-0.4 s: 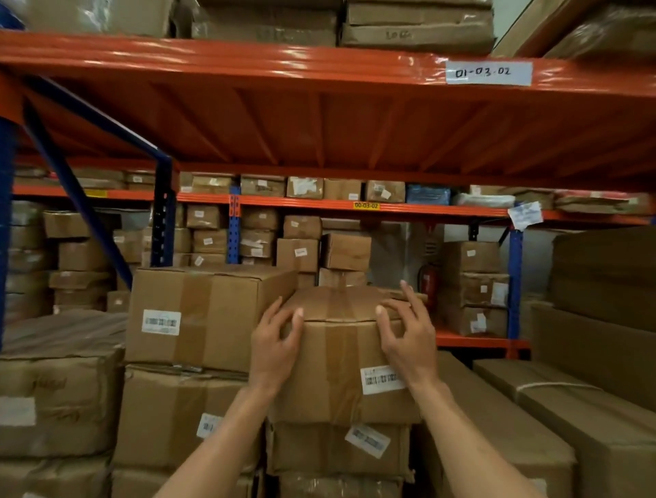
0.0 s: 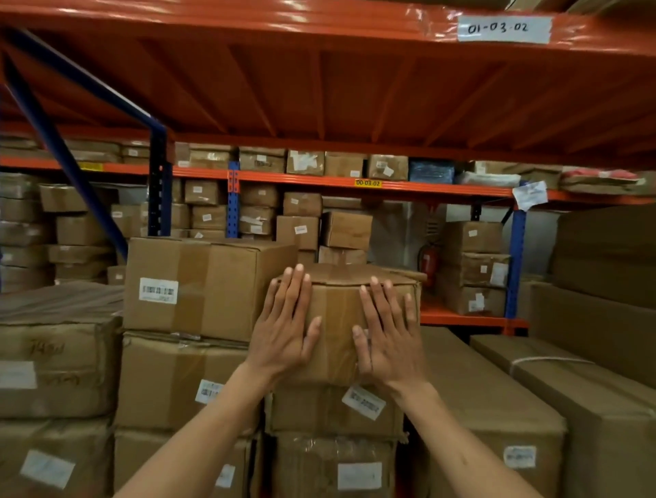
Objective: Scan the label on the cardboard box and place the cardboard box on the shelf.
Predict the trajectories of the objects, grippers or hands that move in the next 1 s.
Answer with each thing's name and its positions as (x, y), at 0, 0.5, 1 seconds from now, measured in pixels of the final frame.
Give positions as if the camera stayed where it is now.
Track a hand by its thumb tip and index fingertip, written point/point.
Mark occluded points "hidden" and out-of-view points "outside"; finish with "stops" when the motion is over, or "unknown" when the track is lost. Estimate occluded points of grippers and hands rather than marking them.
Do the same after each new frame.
left hand: (319, 316)/(304, 276) (317, 311)/(304, 276) (303, 389)/(292, 339)
right hand: (359, 326)/(368, 287) (356, 320)/(364, 284) (342, 374)/(360, 332)

